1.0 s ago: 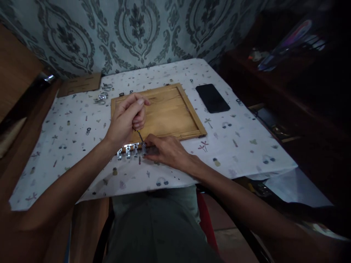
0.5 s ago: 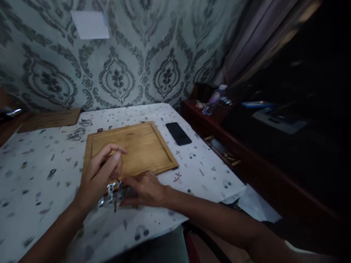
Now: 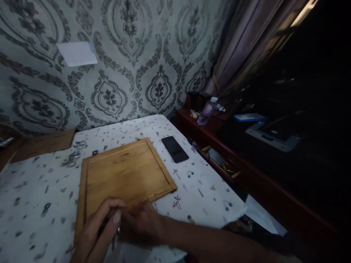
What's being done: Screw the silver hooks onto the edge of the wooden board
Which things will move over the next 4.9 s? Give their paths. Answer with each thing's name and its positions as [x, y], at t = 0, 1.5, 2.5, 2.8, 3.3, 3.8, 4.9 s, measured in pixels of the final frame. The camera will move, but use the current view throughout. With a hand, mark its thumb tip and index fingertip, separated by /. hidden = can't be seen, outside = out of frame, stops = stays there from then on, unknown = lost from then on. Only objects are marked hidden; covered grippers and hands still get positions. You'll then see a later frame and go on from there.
left hand: [116, 209]/[119, 208] [110, 192]/[113, 191] [110, 185]/[114, 193] [114, 185]/[118, 192] [109, 188]/[114, 193] [117, 187]/[121, 193] [92, 189]/[104, 196]

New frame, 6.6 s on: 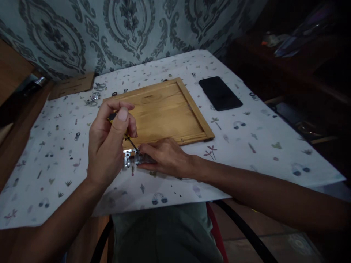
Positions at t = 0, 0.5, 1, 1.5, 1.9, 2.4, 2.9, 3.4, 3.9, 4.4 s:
yellow and black screwdriver: [125, 134] [125, 134] [122, 133] [129, 140] [125, 140] [125, 138] [125, 141] [123, 139] [130, 140] [126, 137]
left hand: [128, 106]/[135, 110] [122, 97]/[136, 121] [113, 102]/[129, 107] [129, 115]/[137, 108] [115, 110]/[124, 107] [114, 111]/[123, 110] [111, 113]/[122, 111] [120, 116]/[130, 109] [123, 104]/[132, 105] [130, 104]/[135, 104]

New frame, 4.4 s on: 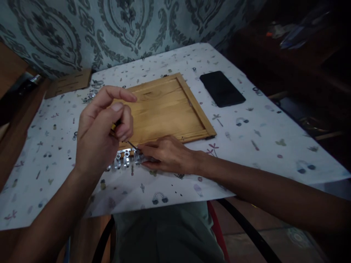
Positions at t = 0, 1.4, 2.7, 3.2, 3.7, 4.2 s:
yellow and black screwdriver: [123, 137] [125, 141] [128, 144] [127, 141] [127, 142] [124, 143]
left hand: [127, 102]/[132, 102] [107, 93]/[123, 106] [124, 100]/[136, 104] [125, 96]/[139, 103] [119, 93]/[136, 105] [94, 97]/[116, 106]

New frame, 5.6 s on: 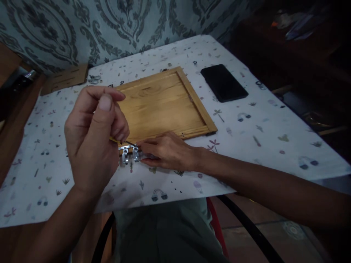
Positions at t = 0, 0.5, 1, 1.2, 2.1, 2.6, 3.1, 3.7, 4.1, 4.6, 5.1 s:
yellow and black screwdriver: [117, 140] [130, 144] [127, 140] [133, 144] [122, 141] [123, 140] [134, 144] [126, 139] [130, 142] [121, 134] [128, 143]
left hand: [112, 95]/[126, 102] [129, 99]/[143, 109] [121, 87]/[136, 104] [136, 98]/[149, 115] [94, 87]/[121, 105] [95, 90]/[120, 106] [132, 106]/[142, 103] [114, 95]/[129, 101] [134, 99]/[142, 103] [117, 89]/[130, 96] [126, 92]/[137, 107]

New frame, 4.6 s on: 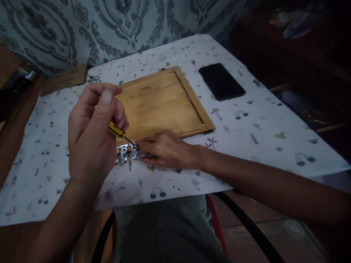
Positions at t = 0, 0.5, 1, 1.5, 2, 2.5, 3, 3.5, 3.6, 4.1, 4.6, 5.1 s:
yellow and black screwdriver: [117, 131] [124, 140] [116, 138] [111, 137] [112, 138] [121, 140] [116, 134] [120, 136] [120, 136] [115, 140] [117, 138] [122, 140]
left hand: [113, 87]/[126, 94] [121, 90]/[132, 105] [88, 86]/[108, 100] [91, 94]/[109, 106] [98, 99]/[110, 110] [110, 102]/[123, 107] [116, 94]/[128, 93] [113, 83]/[132, 99] [114, 87]/[132, 101] [92, 87]/[115, 103] [94, 92]/[117, 103] [121, 98]/[130, 103]

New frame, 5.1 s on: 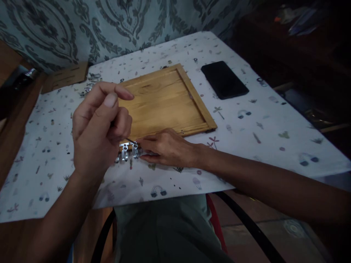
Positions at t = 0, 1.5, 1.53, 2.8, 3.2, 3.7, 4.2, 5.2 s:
yellow and black screwdriver: [124, 137] [125, 138] [125, 138] [115, 136] [123, 137] [119, 129] [118, 129] [107, 125]
left hand: [123, 94]/[132, 100] [120, 93]/[134, 105] [118, 93]/[132, 106] [104, 98]/[122, 106] [119, 89]/[132, 99] [107, 75]/[126, 95] [107, 64]/[127, 94] [81, 64]/[111, 87]

